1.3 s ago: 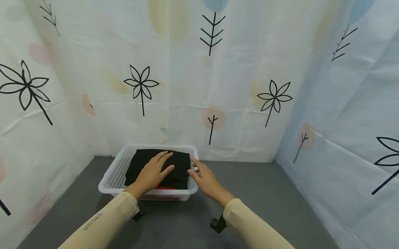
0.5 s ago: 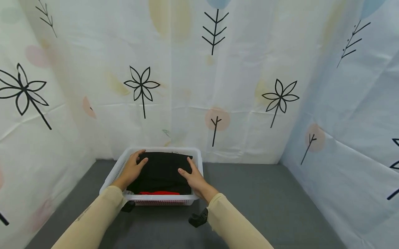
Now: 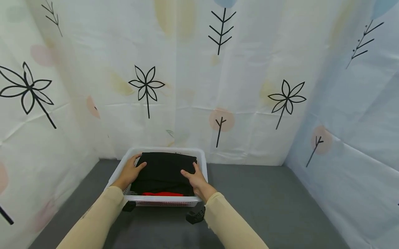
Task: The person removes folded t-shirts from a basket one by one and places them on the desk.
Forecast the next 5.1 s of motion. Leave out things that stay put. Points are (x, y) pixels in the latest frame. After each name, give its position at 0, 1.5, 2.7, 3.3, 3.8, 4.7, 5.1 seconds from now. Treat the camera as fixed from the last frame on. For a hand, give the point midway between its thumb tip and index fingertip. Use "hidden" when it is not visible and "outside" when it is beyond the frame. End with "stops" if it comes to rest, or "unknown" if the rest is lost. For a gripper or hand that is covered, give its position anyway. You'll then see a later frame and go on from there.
folded black t-shirt: (165, 174) (164, 174) (164, 171) (164, 169) (172, 166) (201, 171) (218, 173)
left hand: (141, 159) (143, 164) (141, 161) (140, 159) (148, 156) (174, 159) (191, 161)
right hand: (187, 167) (185, 172) (185, 167) (187, 164) (198, 160) (228, 166) (246, 167)

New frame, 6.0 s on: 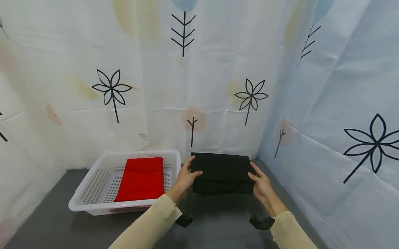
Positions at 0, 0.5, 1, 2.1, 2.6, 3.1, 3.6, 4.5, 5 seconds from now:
folded red t-shirt: (142, 179) (142, 179) (142, 179) (142, 179) (142, 179) (142, 179) (142, 179) (142, 179) (134, 174)
left hand: (197, 165) (201, 168) (198, 173) (197, 177) (200, 164) (170, 144) (129, 144) (129, 161) (131, 165)
right hand: (249, 166) (251, 171) (245, 172) (242, 175) (234, 161) (210, 151) (166, 162) (154, 176) (153, 180)

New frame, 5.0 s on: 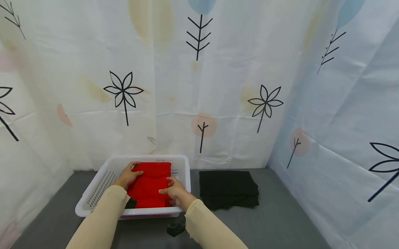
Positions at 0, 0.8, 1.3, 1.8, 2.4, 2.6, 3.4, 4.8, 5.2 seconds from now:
folded red t-shirt: (150, 185) (149, 185) (149, 186) (149, 186) (149, 182) (149, 181) (158, 180) (179, 207) (188, 218)
left hand: (139, 168) (138, 170) (138, 170) (137, 169) (136, 162) (137, 158) (144, 156) (159, 177) (168, 187)
right hand: (161, 186) (160, 192) (160, 191) (159, 189) (160, 183) (162, 179) (174, 172) (197, 200) (206, 214)

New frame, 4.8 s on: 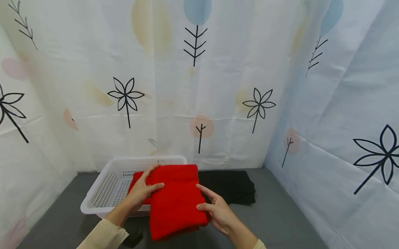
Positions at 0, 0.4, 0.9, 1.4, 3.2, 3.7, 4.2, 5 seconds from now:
folded red t-shirt: (177, 200) (185, 209) (201, 217) (226, 222) (265, 228) (263, 228) stops
left hand: (159, 174) (168, 183) (184, 191) (208, 198) (242, 213) (241, 214) (233, 207) (168, 154)
right hand: (195, 195) (202, 208) (218, 222) (244, 230) (286, 236) unknown

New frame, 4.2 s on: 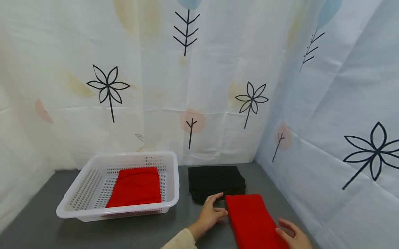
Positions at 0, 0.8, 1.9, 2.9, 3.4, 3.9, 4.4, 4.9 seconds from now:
left hand: (224, 204) (157, 152) (120, 171) (126, 177) (128, 177) (130, 179) (129, 178) (129, 175)

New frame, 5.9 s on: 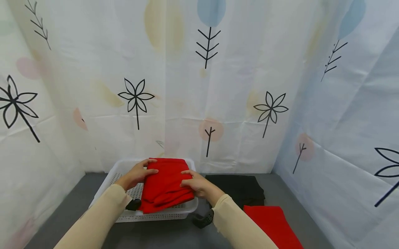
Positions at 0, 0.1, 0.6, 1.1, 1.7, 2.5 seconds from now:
folded red t-shirt: (166, 185) (168, 187) (174, 197) (178, 208) (184, 217) (199, 222)
left hand: (156, 167) (156, 168) (160, 173) (160, 182) (165, 193) (178, 200)
right hand: (178, 180) (180, 180) (189, 188) (194, 201) (200, 218) (215, 225)

